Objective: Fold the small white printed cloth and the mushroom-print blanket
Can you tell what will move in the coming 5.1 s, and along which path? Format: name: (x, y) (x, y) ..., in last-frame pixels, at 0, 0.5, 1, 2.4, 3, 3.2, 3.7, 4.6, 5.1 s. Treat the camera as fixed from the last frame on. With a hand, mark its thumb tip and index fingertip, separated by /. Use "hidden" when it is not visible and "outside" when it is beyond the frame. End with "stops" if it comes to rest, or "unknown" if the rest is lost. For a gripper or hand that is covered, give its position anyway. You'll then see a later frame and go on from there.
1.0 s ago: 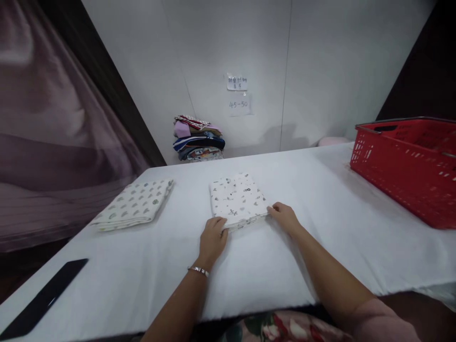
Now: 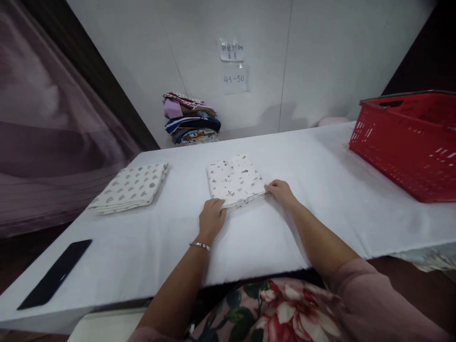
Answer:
left hand: (222, 209)/(225, 201) (221, 209)/(222, 200) (220, 209)/(218, 200) (218, 210)/(219, 204) (218, 209)/(219, 204) (216, 209)/(218, 204) (211, 209)/(214, 205) (213, 213)/(216, 204) (224, 216)/(225, 211)
right hand: (265, 185)/(269, 190) (264, 189)/(268, 193) (263, 189)/(268, 189) (259, 190)/(265, 191) (260, 185)/(263, 186) (259, 186)/(261, 187) (258, 195)/(259, 196) (260, 189)/(259, 191) (268, 194)/(270, 192)

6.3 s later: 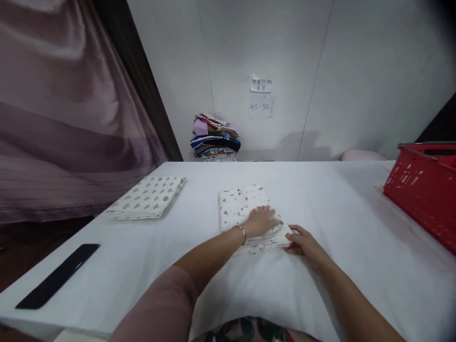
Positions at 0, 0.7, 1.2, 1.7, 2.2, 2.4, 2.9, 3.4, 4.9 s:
left hand: (280, 219)/(274, 208) (262, 196)/(253, 188) (273, 201)/(266, 192) (261, 224)/(256, 211) (239, 209)/(233, 200) (239, 216)/(235, 209) (234, 255)/(238, 241) (245, 247)/(244, 238) (267, 199)/(263, 199)

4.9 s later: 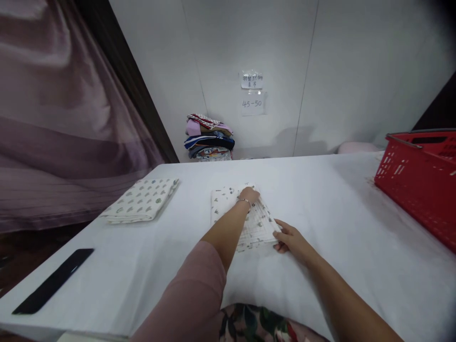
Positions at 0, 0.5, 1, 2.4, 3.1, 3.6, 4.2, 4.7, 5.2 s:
small white printed cloth: (243, 217) (243, 217) (242, 217) (243, 216) (243, 217) (243, 218) (274, 224) (276, 224) (272, 216)
right hand: (274, 233)/(269, 221) (274, 232)/(269, 221) (274, 232)/(269, 221) (273, 232)/(268, 221) (274, 232)/(274, 217) (273, 233)/(275, 218) (315, 212)/(320, 205) (313, 210)/(319, 202) (289, 189)/(295, 178)

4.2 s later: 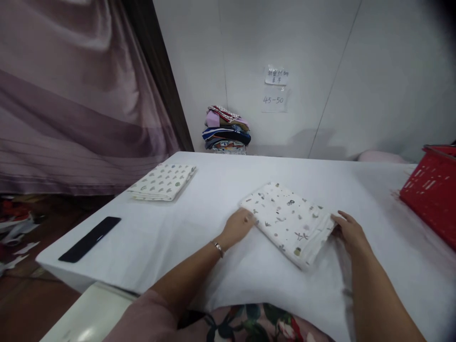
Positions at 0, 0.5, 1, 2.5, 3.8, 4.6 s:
small white printed cloth: (288, 220) (290, 221) (287, 212) (281, 212) (281, 212) (290, 217)
left hand: (254, 219)/(255, 218) (254, 199)/(251, 200) (255, 218)/(250, 217) (274, 208)/(267, 197) (274, 196)/(266, 186) (269, 227)/(259, 217)
right hand: (332, 216)/(337, 210) (329, 213)/(336, 207) (305, 189)/(312, 180) (290, 199)/(295, 191) (295, 201)/(297, 195) (332, 211)/(343, 201)

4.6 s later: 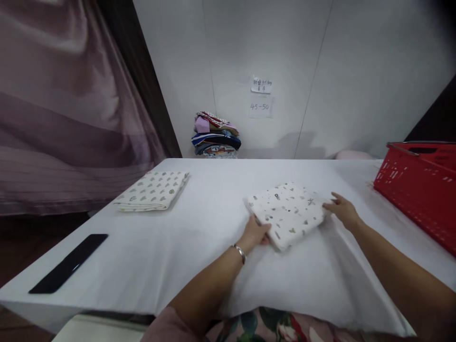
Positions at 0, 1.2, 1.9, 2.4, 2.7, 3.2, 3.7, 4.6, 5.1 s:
small white printed cloth: (288, 213) (290, 215) (295, 216) (277, 213) (269, 213) stops
left hand: (270, 225)/(259, 217) (280, 219)/(278, 207) (273, 206)/(265, 202) (256, 200)/(249, 195) (248, 203)/(242, 203) (244, 206)/(243, 206) (243, 209)/(243, 208) (248, 208)/(247, 210) (248, 213)/(247, 214)
right hand: (322, 204)/(330, 194) (297, 219)/(297, 207) (305, 208)/(311, 201) (292, 205)/(294, 194) (279, 201)/(280, 190) (266, 211)/(263, 205) (243, 208)/(248, 212) (250, 208)/(250, 211) (251, 208)/(251, 211)

